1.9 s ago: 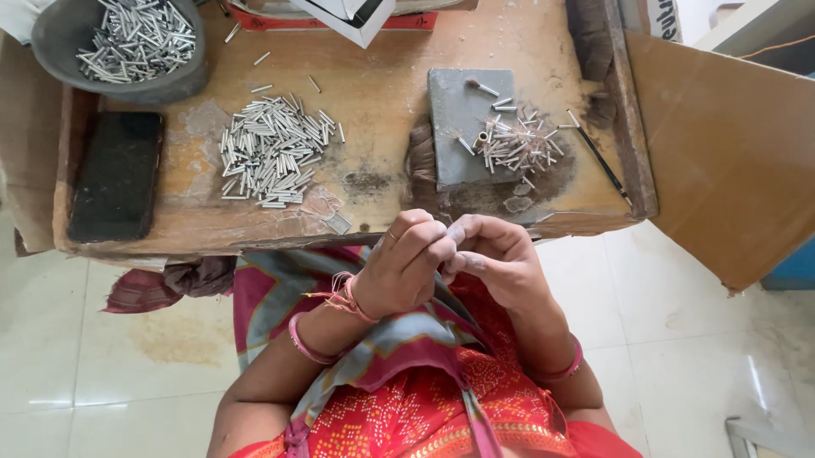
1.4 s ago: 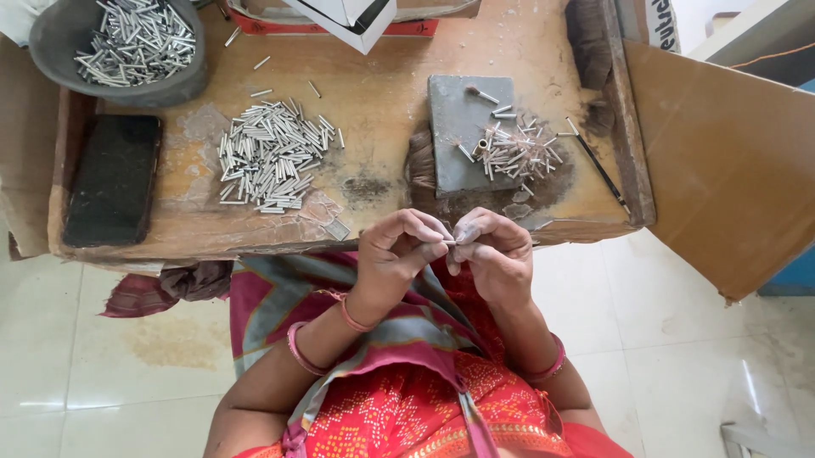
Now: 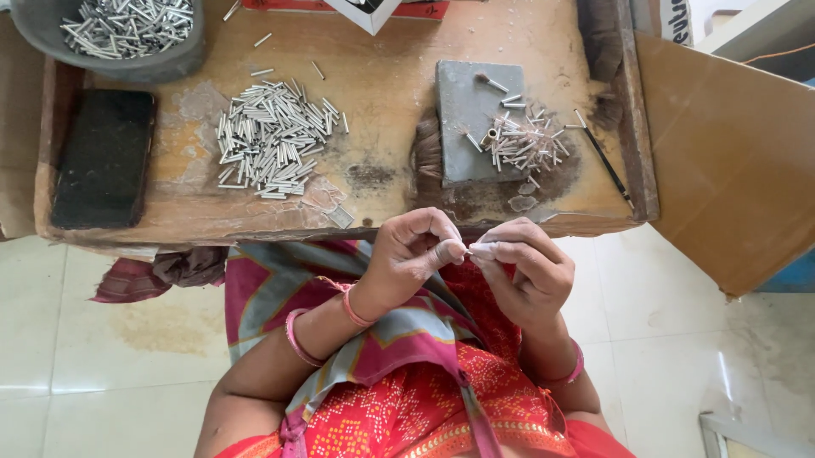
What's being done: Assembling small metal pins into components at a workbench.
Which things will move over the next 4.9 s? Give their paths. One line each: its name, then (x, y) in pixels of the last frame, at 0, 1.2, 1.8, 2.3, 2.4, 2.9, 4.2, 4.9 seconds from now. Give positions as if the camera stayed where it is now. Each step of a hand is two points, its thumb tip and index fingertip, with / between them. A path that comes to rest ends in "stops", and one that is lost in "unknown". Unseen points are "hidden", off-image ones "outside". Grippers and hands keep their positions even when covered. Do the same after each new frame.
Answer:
left hand: (459, 249)/(453, 250) (457, 247)/(443, 245) (463, 217)/(421, 132) (419, 135)/(404, 92) (410, 134)/(403, 96) (400, 139)/(399, 104) (373, 135)/(375, 116) (368, 178)/(368, 168)
right hand: (476, 250)/(484, 245) (465, 248)/(470, 243) (522, 160)/(528, 161) (559, 14)/outside (540, 4)/outside outside (446, 160)/(433, 152) (422, 198)/(416, 184)

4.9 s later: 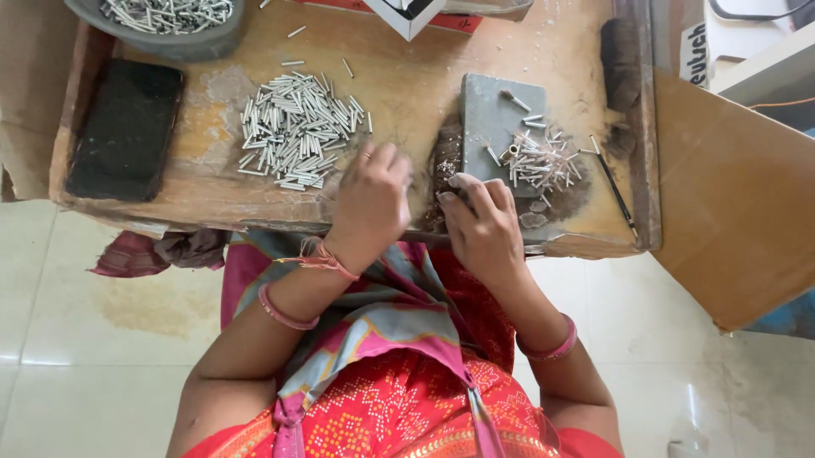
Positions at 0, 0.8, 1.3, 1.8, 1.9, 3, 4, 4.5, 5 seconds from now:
left hand: (398, 183)/(400, 173) (449, 87)/(461, 90) (495, 208)/(453, 118) (457, 138)/(454, 121) (456, 137)/(447, 129) (435, 168)/(441, 152) (453, 210)/(463, 204) (416, 174)/(412, 175) (441, 210)/(437, 212)
right hand: (450, 209)/(447, 195) (441, 178)/(442, 165) (532, 234)/(537, 222) (496, 221)/(499, 214) (451, 213)/(456, 197) (452, 165)/(453, 155) (474, 218)/(485, 206) (455, 188)/(458, 169) (455, 215)/(460, 209)

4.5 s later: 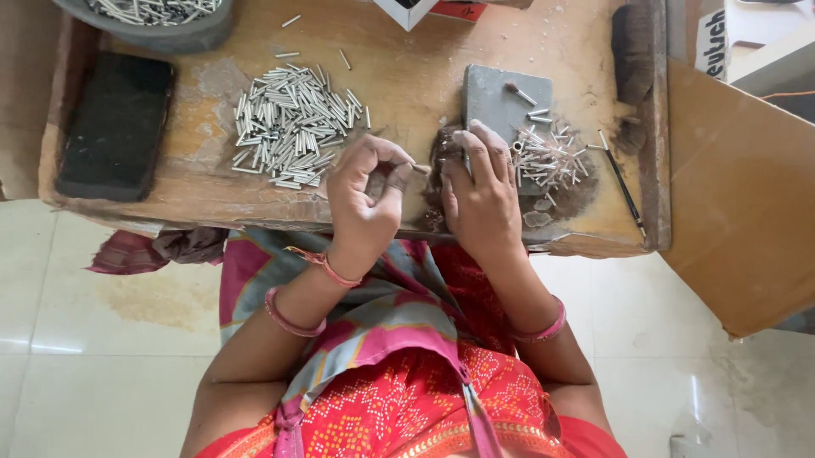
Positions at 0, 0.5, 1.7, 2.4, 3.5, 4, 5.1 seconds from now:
small silver metal tube: hidden hidden hidden (477, 228) (477, 234) (479, 241) (479, 254)
left hand: (406, 166)/(402, 168) (434, 202)/(430, 204) (459, 227)/(476, 213) (468, 237)/(469, 228) (468, 237)/(461, 232) (472, 246)/(464, 239) (480, 253)/(465, 255)
right hand: (448, 179)/(450, 160) (448, 207)/(452, 202) (485, 217)/(481, 216) (499, 241)/(500, 232) (494, 241)/(498, 232) (490, 244)/(500, 236) (486, 257)/(495, 254)

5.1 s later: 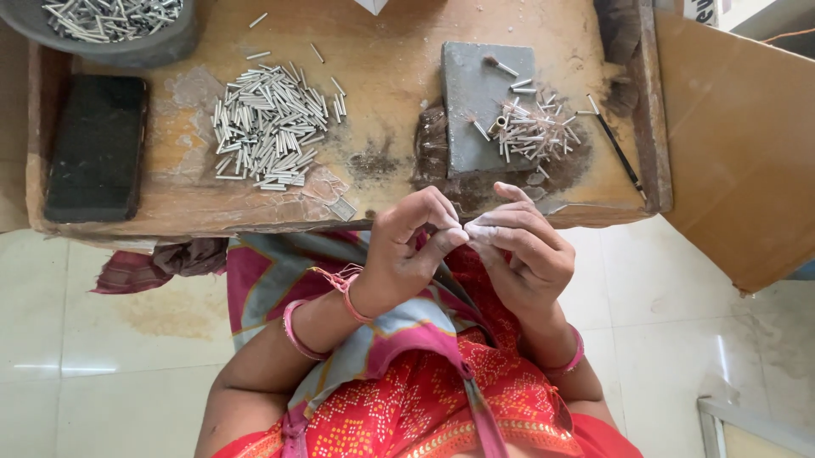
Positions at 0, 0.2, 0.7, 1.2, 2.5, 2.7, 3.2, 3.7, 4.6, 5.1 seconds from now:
left hand: (465, 232)/(450, 235) (460, 208)/(450, 213) (438, 118)/(431, 100) (390, 70)/(400, 69) (430, 185)/(434, 178) (430, 187)/(433, 180) (397, 166)/(391, 165) (356, 136)/(374, 111) (397, 167)/(406, 155) (437, 203)/(443, 187)
right hand: (472, 236)/(479, 231) (468, 216)/(471, 200) (509, 134)/(519, 124) (425, 136)/(424, 125) (453, 192)/(461, 181) (452, 188)/(458, 187) (419, 174)/(422, 150) (448, 190)/(448, 182) (454, 184)/(455, 180) (462, 194)/(460, 191)

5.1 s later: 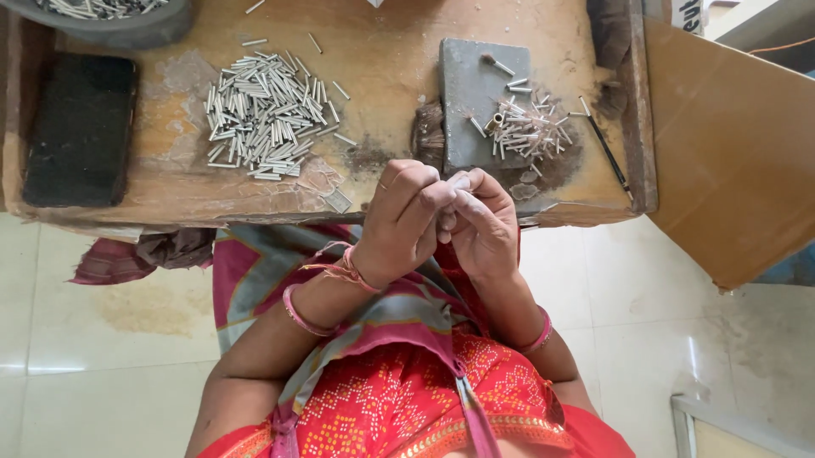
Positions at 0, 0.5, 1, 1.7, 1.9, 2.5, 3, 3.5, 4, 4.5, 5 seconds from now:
small silver metal tube: hidden (437, 195) (452, 213) (451, 213) (451, 215) (451, 214) (458, 220) (461, 221) (456, 215) hidden hidden
left hand: (441, 201)/(449, 185) (434, 218)/(442, 205) (446, 218)/(434, 211) (444, 217)/(433, 212) (446, 220)/(434, 215) (445, 221)/(435, 214) (449, 219)/(444, 219) (455, 223)/(444, 221) (458, 223)/(445, 222) (459, 168)/(451, 161) (443, 92)/(435, 87)
right hand: (464, 194)/(461, 191) (470, 215)/(470, 209) (474, 216)/(471, 209) (475, 218)/(472, 210) (472, 218)/(469, 210) (455, 221)/(462, 199) (469, 223)/(477, 210) (471, 221)/(478, 218) (469, 221)/(473, 216) (481, 175)/(489, 174) (449, 142)/(450, 136)

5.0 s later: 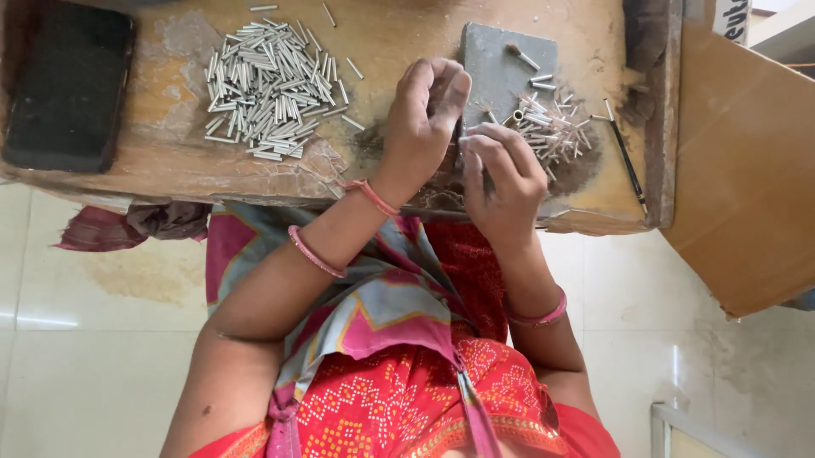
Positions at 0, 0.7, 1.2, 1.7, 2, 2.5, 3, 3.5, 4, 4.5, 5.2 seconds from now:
small silver metal tube: hidden hidden hidden hidden hidden hidden hidden (462, 210) (464, 219) (466, 214) (473, 222)
left hand: (467, 90)/(459, 84) (426, 146)/(430, 126) (448, 190)/(466, 160) (458, 201)/(454, 199) (431, 198)/(427, 197) (406, 179)/(422, 165) (456, 218)/(470, 206) (457, 224)/(467, 222) (460, 223)/(449, 219) (459, 223)/(451, 219) (463, 222)/(457, 219)
right hand: (471, 145)/(473, 140) (444, 141)/(442, 129) (474, 184)/(472, 179) (462, 212)/(475, 194) (454, 210)/(459, 204) (457, 197)/(460, 194) (478, 204)/(472, 202) (484, 231)/(488, 222) (488, 221)/(484, 215) (477, 223)/(481, 216) (485, 227)/(491, 216)

